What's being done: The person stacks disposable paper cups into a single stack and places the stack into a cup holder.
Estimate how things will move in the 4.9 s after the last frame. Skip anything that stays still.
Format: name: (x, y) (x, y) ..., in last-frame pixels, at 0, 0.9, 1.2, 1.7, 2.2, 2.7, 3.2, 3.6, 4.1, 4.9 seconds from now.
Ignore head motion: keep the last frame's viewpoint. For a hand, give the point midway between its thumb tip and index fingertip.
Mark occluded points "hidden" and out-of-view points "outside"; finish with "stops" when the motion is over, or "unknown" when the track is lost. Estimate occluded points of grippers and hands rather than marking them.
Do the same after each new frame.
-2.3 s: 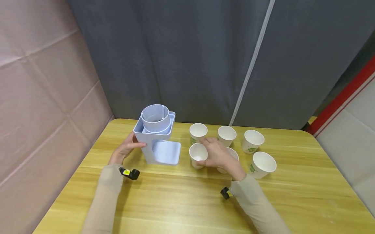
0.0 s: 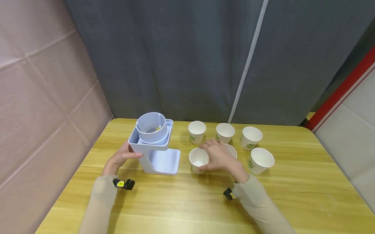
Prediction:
left hand: (142, 145) (135, 169) (141, 180) (170, 173) (185, 163) (193, 157) (195, 157) (196, 158) (197, 159) (199, 159)
right hand: (199, 160) (199, 160) (199, 160) (201, 156) (215, 149) (225, 149) (227, 151) (227, 152) stops

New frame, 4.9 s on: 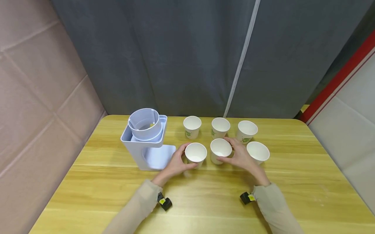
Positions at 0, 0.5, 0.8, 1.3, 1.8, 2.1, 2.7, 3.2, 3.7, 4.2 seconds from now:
white paper cup: (196, 155) (196, 156) (198, 156) (202, 157) (204, 156) stops
white paper cup: (220, 151) (220, 151) (221, 149) (225, 142) (220, 139) (213, 139) (208, 145) (206, 150) (206, 152) (205, 153)
left hand: (195, 155) (196, 156) (197, 156) (201, 156) (204, 155) stops
right hand: (221, 149) (221, 149) (222, 147) (225, 141) (219, 139) (212, 140) (208, 145) (206, 150) (205, 153) (205, 154)

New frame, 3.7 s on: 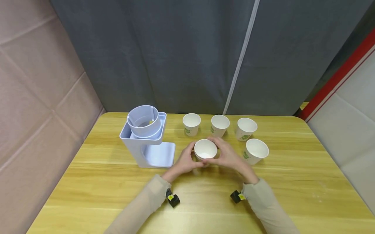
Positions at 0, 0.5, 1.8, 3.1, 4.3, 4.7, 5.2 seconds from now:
right hand: (205, 151) (204, 152) (218, 144) (259, 145) (257, 150) (258, 150) (255, 146)

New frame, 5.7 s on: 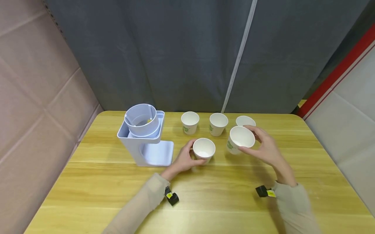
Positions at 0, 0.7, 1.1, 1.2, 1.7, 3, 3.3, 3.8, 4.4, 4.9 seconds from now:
white paper cup: (240, 140) (228, 133) (218, 131) (216, 131) (208, 134) (205, 145) (204, 147) stops
right hand: (243, 139) (229, 133) (219, 131) (216, 130) (208, 134) (205, 144) (205, 146) (204, 148) (209, 144) (226, 135)

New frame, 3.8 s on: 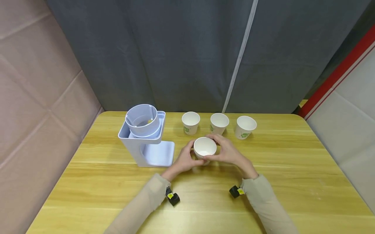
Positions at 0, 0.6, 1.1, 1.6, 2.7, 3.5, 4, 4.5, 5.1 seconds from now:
white paper cup: (246, 127) (246, 127) (246, 127) (246, 127) (246, 127) (246, 127) (246, 126) (246, 125) (239, 124)
right hand: (205, 148) (210, 144) (227, 136) (243, 131) (253, 122) (248, 123) (247, 123) (248, 123) (241, 122)

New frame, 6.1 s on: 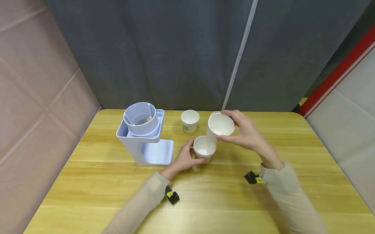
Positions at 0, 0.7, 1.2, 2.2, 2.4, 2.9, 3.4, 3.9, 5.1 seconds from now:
white paper cup: (220, 127) (209, 135) (206, 141) (205, 145) stops
right hand: (220, 127) (209, 135) (205, 140) (204, 145) (205, 145) (205, 146) (210, 139) (222, 128) (223, 118)

